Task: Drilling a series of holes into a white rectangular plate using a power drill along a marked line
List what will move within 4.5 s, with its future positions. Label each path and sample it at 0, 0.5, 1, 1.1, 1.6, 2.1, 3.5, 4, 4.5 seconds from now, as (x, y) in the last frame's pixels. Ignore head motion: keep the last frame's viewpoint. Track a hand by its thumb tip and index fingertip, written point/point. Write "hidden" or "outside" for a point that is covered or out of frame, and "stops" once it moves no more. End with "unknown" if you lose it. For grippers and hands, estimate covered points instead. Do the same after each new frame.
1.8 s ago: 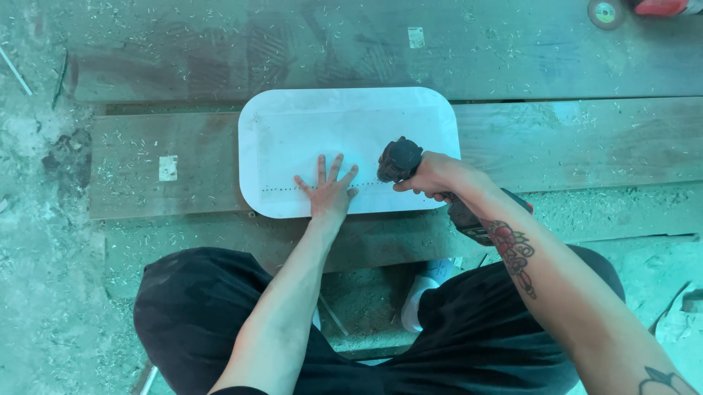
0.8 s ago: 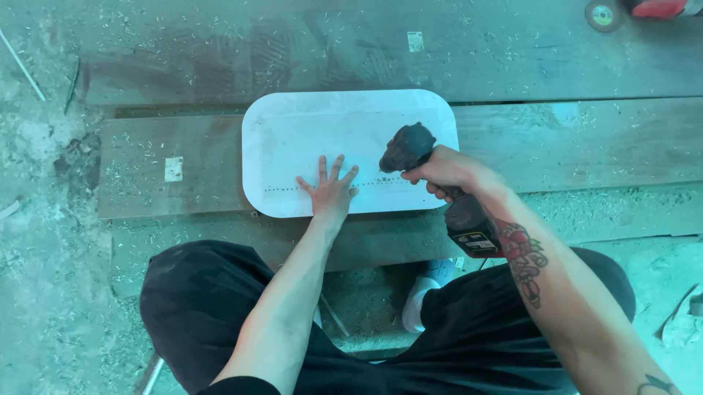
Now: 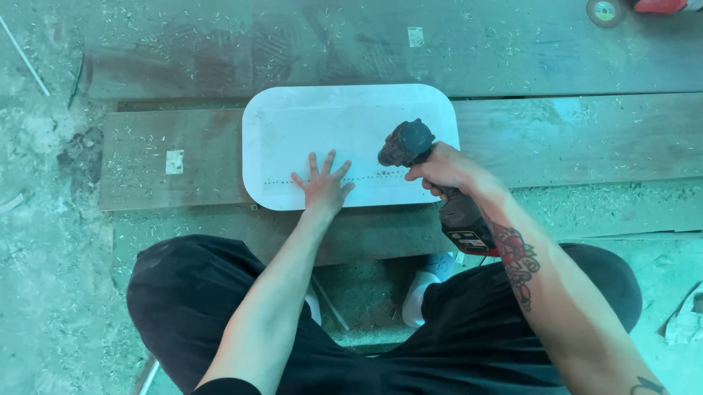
right hand: (410, 176)/(417, 177) (406, 186)/(415, 188) (406, 188)/(415, 191) (407, 189)/(415, 191) (407, 188)/(416, 191) (407, 186)/(414, 190) (406, 184)/(416, 191) (404, 184)/(415, 191) (395, 187)/(412, 193)

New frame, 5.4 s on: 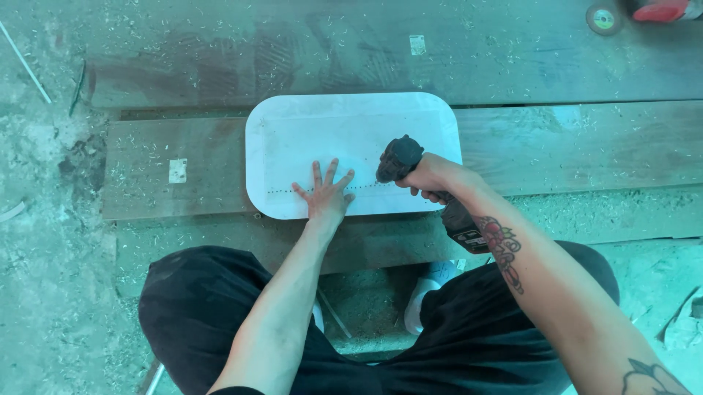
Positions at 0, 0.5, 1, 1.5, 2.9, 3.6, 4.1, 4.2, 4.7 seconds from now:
black and red cordless drill: (433, 187) (433, 187) (487, 174) (444, 186) (433, 196) (431, 188) stops
left hand: (351, 198)/(354, 175) (350, 196)/(353, 174) (424, 251)/(434, 230) (357, 184)/(354, 161) (347, 196)/(349, 175) stops
right hand: (397, 180)/(413, 193) (399, 184)/(412, 192) (448, 153)/(455, 160) (412, 178)/(420, 180) (408, 192)/(415, 197) (409, 188)/(415, 191) (404, 186)/(416, 192) stops

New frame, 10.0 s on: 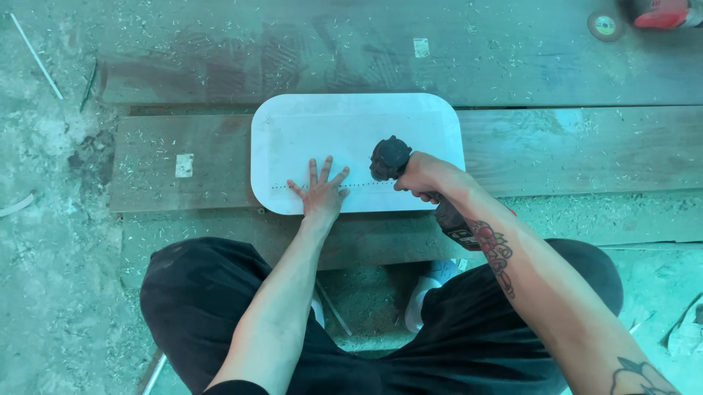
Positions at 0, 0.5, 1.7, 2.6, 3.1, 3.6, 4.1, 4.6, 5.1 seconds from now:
black and red cordless drill: (425, 187) (424, 180) (424, 182) (429, 185) (425, 188) (433, 186) (632, 144) (603, 163) (563, 138)
left hand: (344, 192)/(348, 172) (345, 192)/(348, 172) (345, 194)/(349, 173) (345, 191)/(348, 170) (344, 190)/(347, 169) (346, 191)/(349, 169) (402, 217)/(397, 185) (424, 197)/(434, 165) (406, 196)/(430, 186)
right hand: (399, 186)/(409, 189) (395, 181)/(407, 187) (395, 184)/(410, 187) (398, 181)/(409, 187) (396, 184)/(410, 190) (398, 176)/(412, 182) (637, 97)/(615, 88) (583, 147)/(592, 135) (539, 130)/(547, 119)

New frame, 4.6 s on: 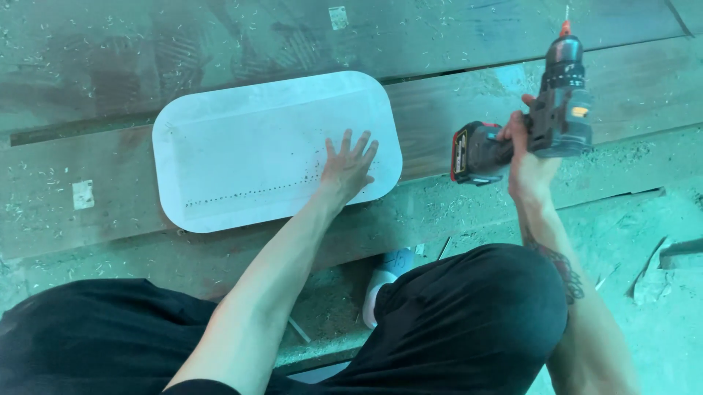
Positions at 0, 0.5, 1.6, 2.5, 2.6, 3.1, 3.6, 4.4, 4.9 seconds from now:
black and red cordless drill: (533, 134) (490, 109) (485, 126) stops
white rounded rectangular plate: (278, 151) (278, 151) (278, 151) (278, 151) (278, 151) (297, 127) (284, 139) (266, 137) (266, 137)
clear plastic sheet: (281, 156) (281, 156) (285, 146) (266, 125) (264, 125) (265, 100) (240, 95) (241, 88) (242, 89)
left hand: (367, 180)/(374, 144) (348, 181)/(372, 168) (221, 176)/(188, 174) (280, 129)/(303, 122) (273, 130)/(295, 117) (271, 108)/(293, 92) (247, 106)/(266, 94) (244, 105)/(267, 91) (251, 107)/(268, 94)
right hand: (519, 113)/(528, 97) (473, 97)/(481, 83) (464, 172)/(459, 145) (259, 267)/(240, 230) (282, 241)/(261, 223) (353, 117)/(383, 92) (371, 129)/(399, 100) (239, 220)/(232, 174) (227, 194)/(230, 164)

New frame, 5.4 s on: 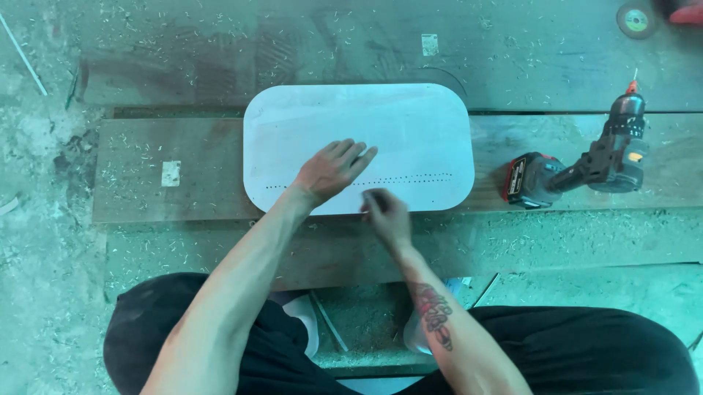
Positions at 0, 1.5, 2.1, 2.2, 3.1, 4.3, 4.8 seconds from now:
clear plastic sheet: (360, 137) (365, 158) (366, 156) (367, 158) (363, 160) (366, 159) (362, 163)
left hand: (361, 158)/(373, 151) (251, 159)/(243, 154) (272, 173)/(265, 168) (272, 177)/(266, 171) (268, 177)/(262, 168) (276, 181)/(247, 172) (329, 175)/(324, 155)
right hand: (365, 196)/(362, 196) (461, 180)/(467, 182) (456, 179)/(463, 181) (454, 182)/(461, 183) (471, 184)/(467, 178) (454, 187)/(481, 180) (533, 192)/(566, 207)

